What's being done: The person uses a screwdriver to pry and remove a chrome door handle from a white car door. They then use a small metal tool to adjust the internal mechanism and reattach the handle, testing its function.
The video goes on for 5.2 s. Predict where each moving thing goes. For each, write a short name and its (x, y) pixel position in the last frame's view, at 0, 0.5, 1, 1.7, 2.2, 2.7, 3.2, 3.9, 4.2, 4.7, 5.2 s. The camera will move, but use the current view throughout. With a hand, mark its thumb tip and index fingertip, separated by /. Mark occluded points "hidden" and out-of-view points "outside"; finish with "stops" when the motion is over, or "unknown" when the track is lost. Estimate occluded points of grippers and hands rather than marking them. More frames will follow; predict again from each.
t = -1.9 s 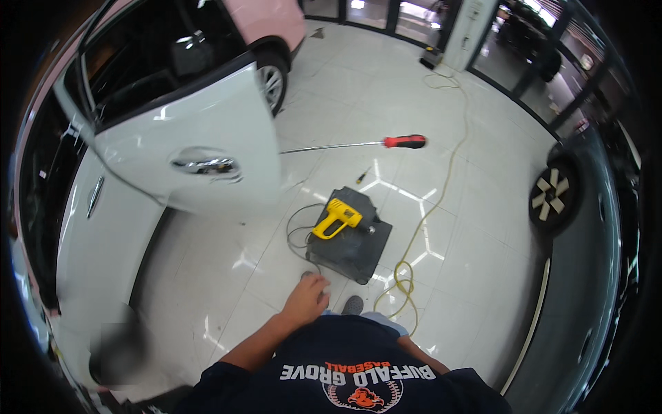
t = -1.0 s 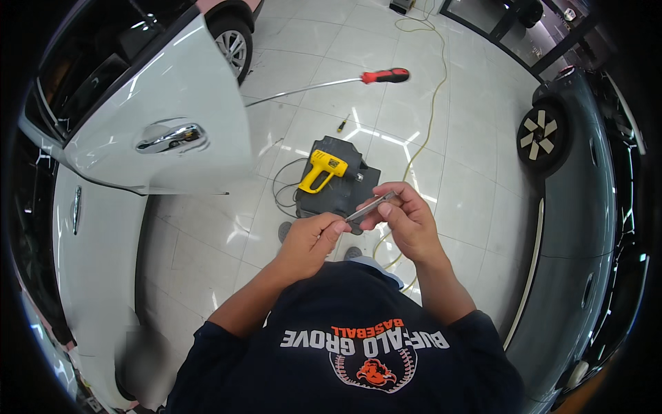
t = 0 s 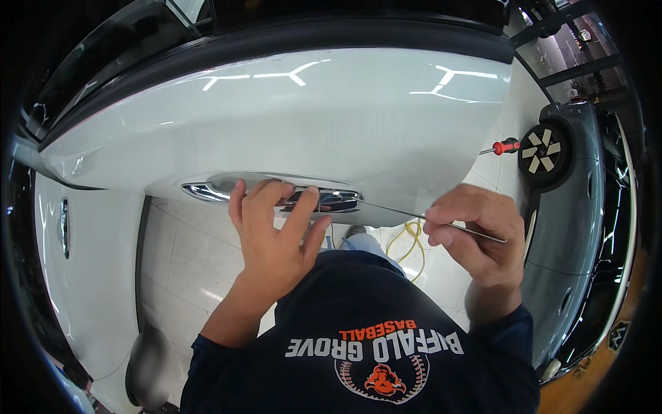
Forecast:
white rear car door: (284, 129) (274, 130) (283, 131) (269, 142) (261, 151) (274, 153) (269, 160) (257, 173) (269, 167) (261, 168) (258, 167)
slim metal blade tool: (429, 219) (408, 202) (389, 206) (385, 218) (378, 234) (370, 234) (373, 242) (370, 246) (366, 248) (363, 252) (363, 253)
left hand: (318, 220)/(313, 191) (327, 226)/(331, 203) (322, 231)/(332, 218) (324, 241)/(331, 227) (323, 245)/(322, 227) (313, 252)/(326, 232) (313, 253)/(318, 230) (313, 248)/(311, 238) (318, 249)/(309, 234) (315, 250)/(309, 239) (313, 252)/(308, 242)
right hand: (438, 231)/(435, 216) (399, 214)/(392, 200) (395, 227)/(387, 207) (395, 233)/(381, 221) (397, 253)/(376, 236) (380, 255)/(364, 236) (388, 260)/(375, 244) (388, 264)/(371, 253) (380, 271)/(360, 251) stops

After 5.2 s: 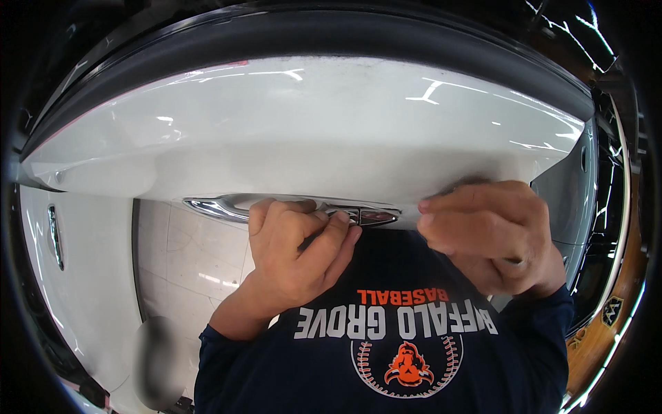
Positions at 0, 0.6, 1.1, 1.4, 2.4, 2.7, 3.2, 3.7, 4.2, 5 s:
white rear car door: (306, 129) (306, 130) (305, 130) (309, 131) (316, 130) (313, 134) (318, 134) (315, 136) (317, 141) (313, 142)
slim metal blade tool: (422, 228) (417, 230) (422, 233) (428, 231) (409, 228) (427, 234) (432, 231) (407, 234) (415, 233) (406, 232)
left hand: (344, 229)/(343, 218) (343, 231)/(342, 219) (338, 232)/(342, 222) (340, 231)/(342, 221) (344, 230)/(343, 221) (339, 231)/(339, 224) (339, 232)/(340, 223) (335, 233)/(334, 225) (336, 238)/(340, 223) (332, 238)/(336, 223)
right hand: (434, 245)/(430, 228) (430, 258)/(422, 231) (429, 252)/(425, 228) (437, 249)/(434, 229) (422, 247)/(419, 231) (435, 253)/(433, 234) (439, 255)/(437, 231) (420, 252)/(419, 233) (425, 261)/(422, 235) (420, 257)/(414, 234)

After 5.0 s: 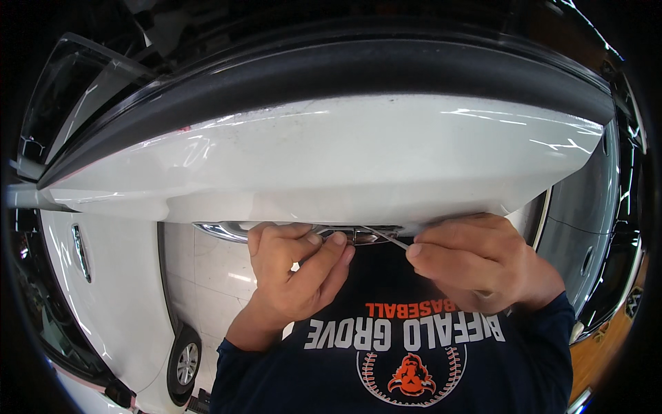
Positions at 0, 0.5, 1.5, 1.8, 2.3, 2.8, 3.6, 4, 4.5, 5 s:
white rear car door: (316, 157) (327, 160) (323, 155) (322, 153) (322, 155) (325, 151) (317, 150) (315, 149) (320, 141) (222, 144)
slim metal blade tool: (409, 248) (428, 245) (419, 256) (415, 250) (419, 249) (407, 246) (409, 246) (443, 255) (582, 215) (443, 245)
left hand: (342, 250)/(342, 238) (355, 249)/(369, 232) (351, 246)/(361, 241) (351, 246)/(359, 243) (353, 246)/(361, 242) (350, 244)/(357, 242) (348, 243)/(358, 241) (344, 245)/(358, 238) (344, 241)/(360, 230) (293, 243)/(287, 229)
right hand: (424, 271)/(415, 252) (438, 270)/(433, 247) (430, 281)/(425, 258) (429, 273)/(425, 255) (428, 277)/(426, 252) (424, 280)/(418, 249) (422, 278)/(418, 251) (448, 281)/(449, 258) (587, 246)/(581, 224) (448, 251)/(441, 242)

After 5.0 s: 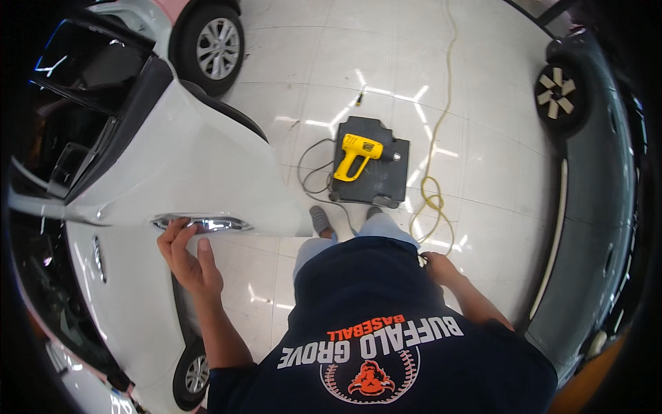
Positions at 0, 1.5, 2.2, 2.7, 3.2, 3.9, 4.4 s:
white rear car door: (171, 171) (172, 160) (166, 173) (166, 180) (169, 166) (217, 190) (217, 190)
chrome handle end cap: (236, 224) (230, 210) (214, 255) (305, 261) (296, 243) (228, 231) (190, 232)
left hand: (205, 237)/(197, 226) (226, 214)/(212, 197) (241, 253)/(214, 237) (321, 263)/(290, 240) (202, 198)/(188, 190) (161, 176)/(179, 175) (234, 209)/(226, 206)
right hand: (428, 266)/(422, 256) (415, 233)/(412, 224) (305, 183)/(301, 142) (330, 261)/(304, 227) (294, 222)/(273, 216) (201, 227)/(200, 202) (162, 219)/(173, 215)

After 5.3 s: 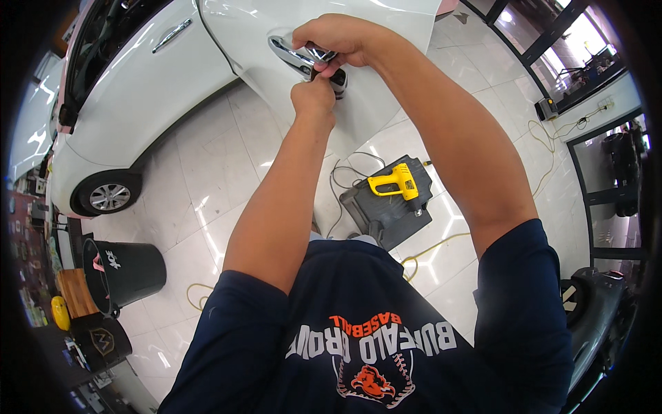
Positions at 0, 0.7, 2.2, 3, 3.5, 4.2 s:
white rear car door: (310, 52) (310, 52) (351, 31) (349, 45) (351, 55) (284, 63)
chrome handle end cap: (322, 54) (320, 57) (421, 121) (432, 112) (438, 129) (379, 215)
left hand: (325, 74)/(328, 82) (320, 87)/(324, 92) (340, 68)/(347, 52) (319, 94)/(334, 69) (316, 87)/(327, 71) (265, 39)/(268, 31)
right hand: (290, 44)/(301, 54) (288, 43)/(298, 55) (438, 95)/(449, 87) (415, 92)/(424, 106) (424, 107)/(432, 114) (372, 215)/(381, 213)

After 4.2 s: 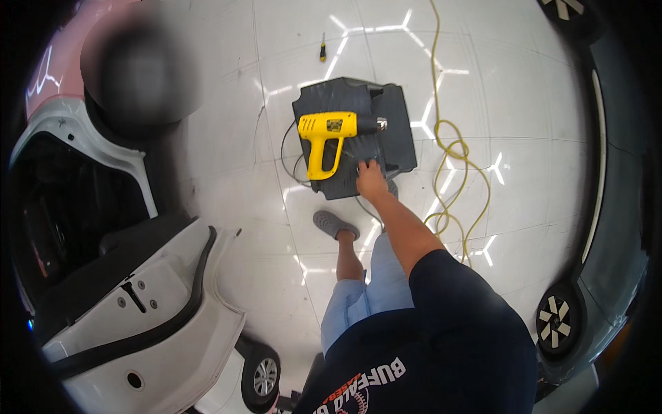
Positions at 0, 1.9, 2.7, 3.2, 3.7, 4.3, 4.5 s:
white rear car door: (145, 321) (116, 281) (112, 277) (105, 274) stops
left hand: (129, 360)/(121, 349) (139, 354)/(139, 347) stops
right hand: (361, 178)/(363, 162) (417, 266)/(418, 254) (470, 279)/(474, 273) (162, 401)/(128, 384) stops

